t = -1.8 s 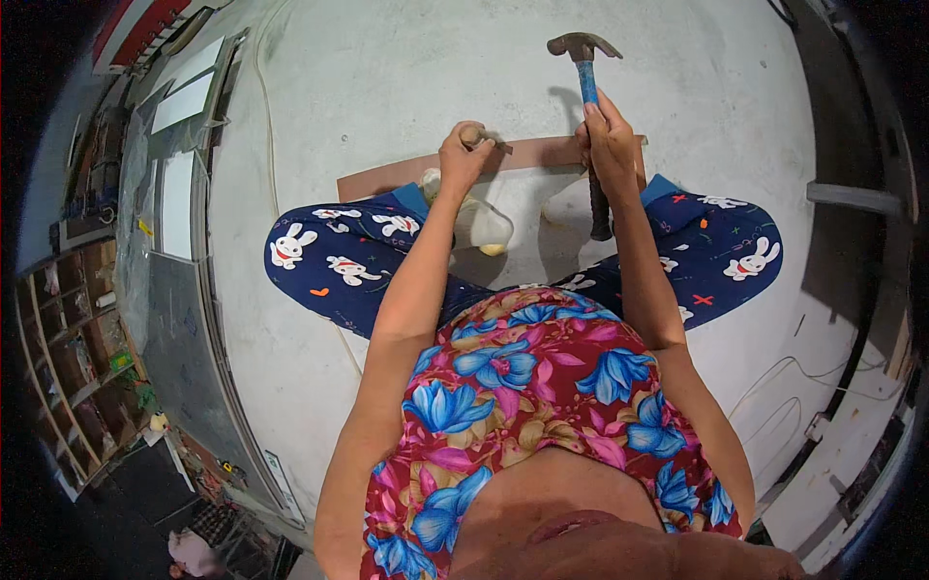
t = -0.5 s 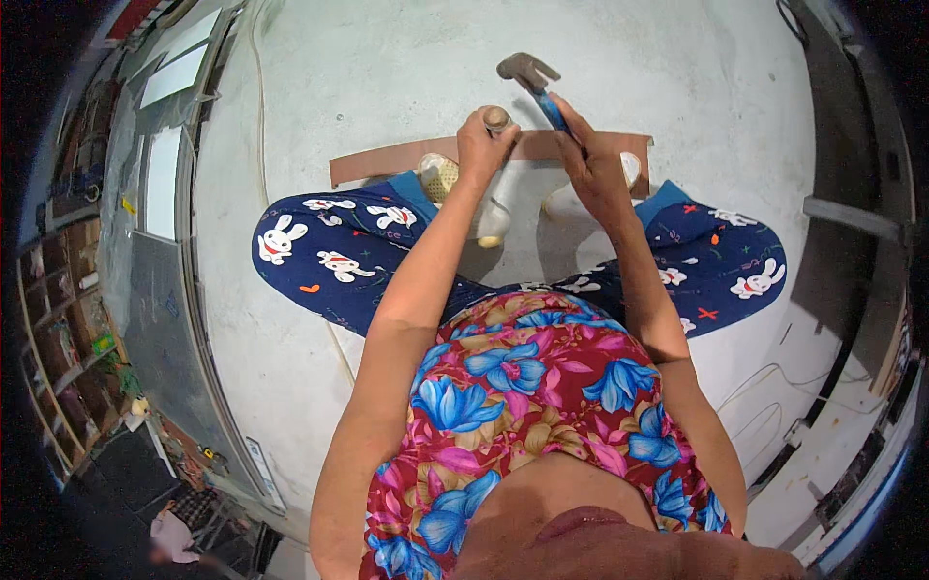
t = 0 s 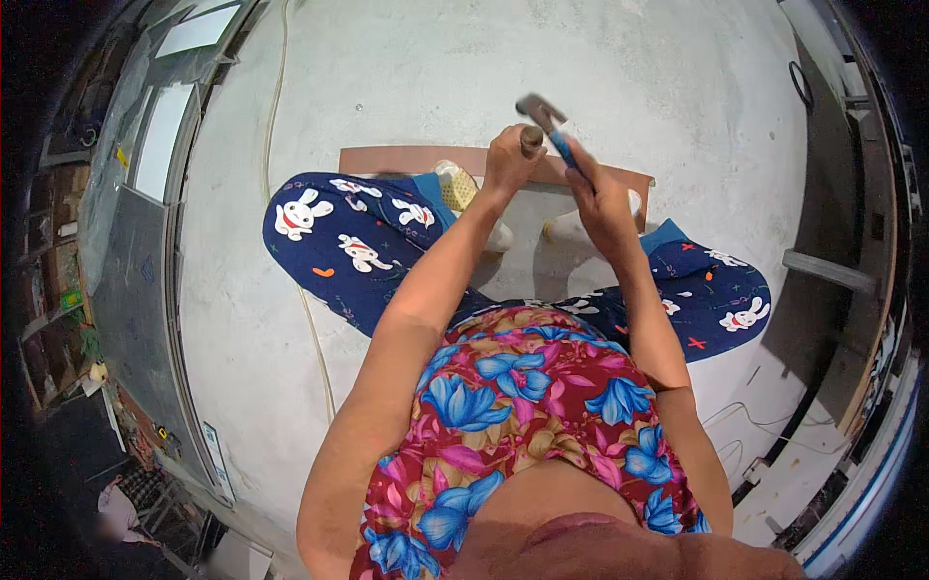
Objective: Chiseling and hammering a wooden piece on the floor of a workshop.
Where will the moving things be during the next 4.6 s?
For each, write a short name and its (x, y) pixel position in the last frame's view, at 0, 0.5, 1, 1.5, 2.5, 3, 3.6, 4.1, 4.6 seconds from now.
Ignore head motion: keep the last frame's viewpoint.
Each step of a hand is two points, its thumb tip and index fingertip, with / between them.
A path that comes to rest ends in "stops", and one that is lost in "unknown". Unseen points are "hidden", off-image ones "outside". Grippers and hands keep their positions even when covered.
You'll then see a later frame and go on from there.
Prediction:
claw hammer with blue and black handle: (562, 146) (585, 143) (624, 146) (615, 150) (578, 147) (623, 142) (618, 144) (612, 144) (570, 139)
chisel with wooden handle: (530, 141) (520, 137) (504, 139) (511, 139) (522, 139) (501, 135) (506, 139) (511, 139) (514, 136)
left hand: (543, 151)/(536, 138) (536, 148)/(527, 136) (521, 152)/(513, 135) (528, 150)/(519, 135) (535, 149)/(529, 136) (514, 145)/(506, 131) (521, 149)/(514, 136) (528, 147)/(517, 133) (530, 147)/(519, 134)
right hand: (570, 178)/(567, 140) (593, 170)/(588, 142) (624, 167)/(623, 143) (616, 168)/(616, 143) (576, 175)/(583, 135) (622, 162)/(623, 138) (617, 163)/(620, 137) (610, 169)/(611, 146) (572, 168)/(574, 128)

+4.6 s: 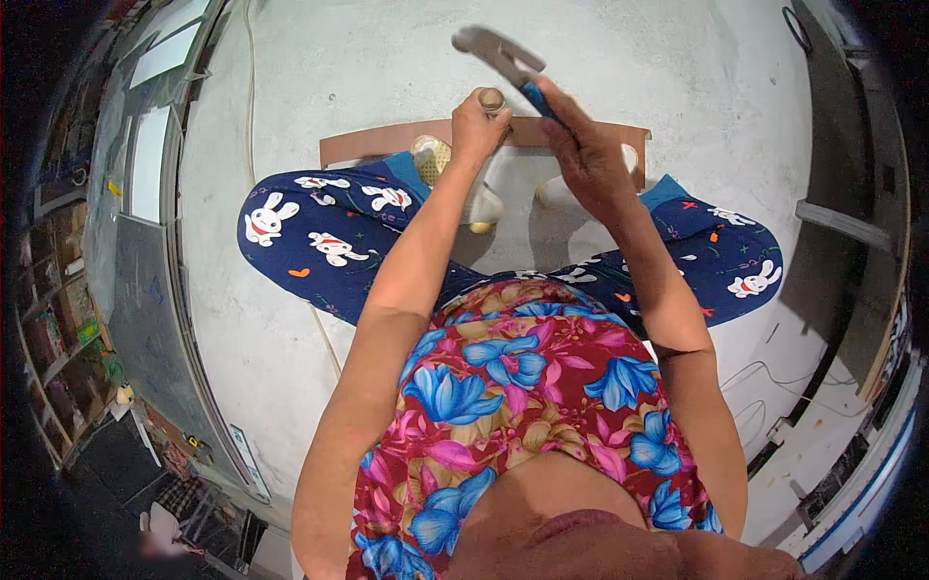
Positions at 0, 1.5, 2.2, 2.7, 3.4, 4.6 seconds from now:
claw hammer with blue and black handle: (537, 99) (613, 93) (633, 100) (649, 113) (628, 155) (633, 158)
chisel with wooden handle: (491, 103) (509, 101) (578, 134) (582, 136) (581, 130) (581, 123)
left hand: (509, 112)/(496, 100) (525, 112)/(516, 98) (576, 137)/(573, 122) (579, 134)/(574, 126) (585, 133)/(574, 120) (573, 130)/(569, 122)
right hand: (543, 130)/(539, 85) (615, 113)/(614, 87) (631, 119)/(627, 96) (648, 132)/(646, 110) (628, 167)/(621, 151) (625, 173)/(624, 150)

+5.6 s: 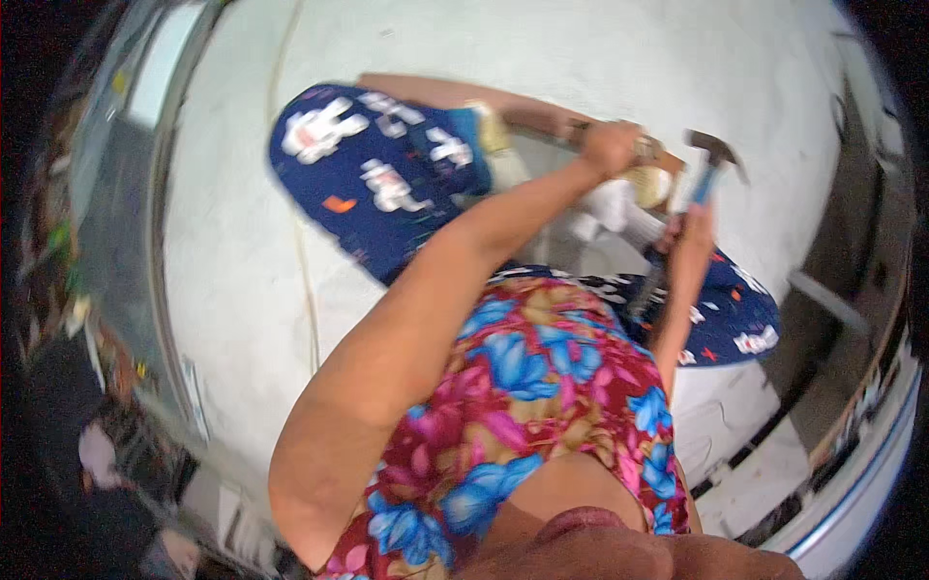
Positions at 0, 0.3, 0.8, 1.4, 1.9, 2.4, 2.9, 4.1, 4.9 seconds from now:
claw hammer with blue and black handle: (703, 191) (714, 174) (237, 476) (248, 415) (724, 144) (685, 187) (718, 196) (700, 205) (697, 188)
chisel with wooden handle: (636, 145) (633, 159) (625, 173) (627, 171) (625, 152) (624, 133) (629, 134) (624, 105) (542, 75)
left hand: (640, 154)/(639, 135) (634, 159)/(633, 152) (625, 166)/(624, 166) (621, 168)/(628, 159) (629, 154)/(629, 144) (622, 142)/(624, 125) (624, 142)/(626, 121) (610, 108)/(612, 102) (560, 85)/(552, 77)
right hand: (692, 204)/(687, 197) (703, 193)/(703, 163) (303, 465)/(296, 432) (301, 407)/(305, 389) (719, 173)/(712, 134) (678, 201)/(694, 177) (699, 207)/(715, 185) (690, 214)/(696, 194) (688, 197)/(696, 179)

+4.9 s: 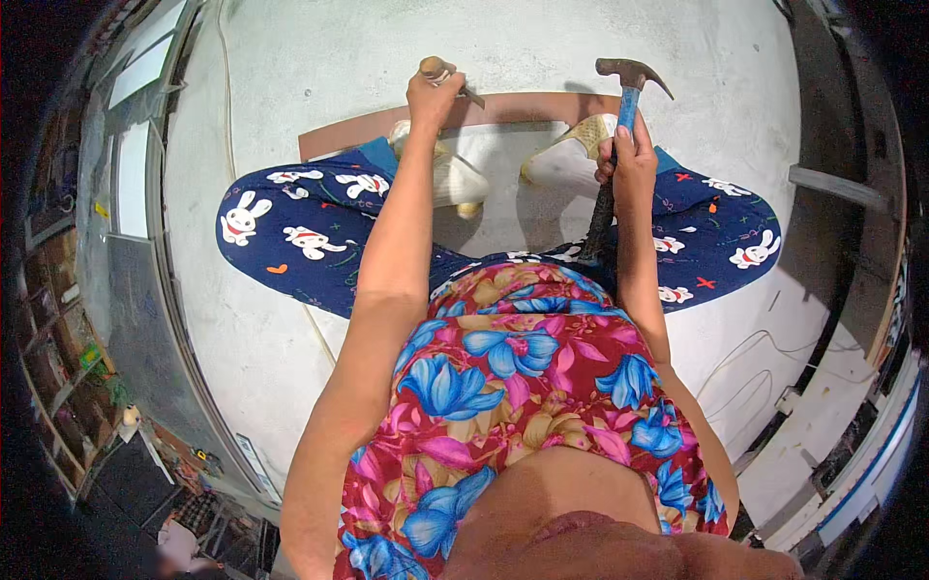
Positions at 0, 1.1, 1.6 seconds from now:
claw hammer with blue and black handle: (627, 116) (625, 122) (595, 109)
chisel with wooden handle: (440, 75) (432, 82) (457, 89)
left hand: (459, 77)/(451, 73) (456, 82)/(449, 78) (471, 88)/(467, 86)
right hand: (619, 129)/(624, 107) (618, 135)/(622, 113) (586, 121)/(583, 102)

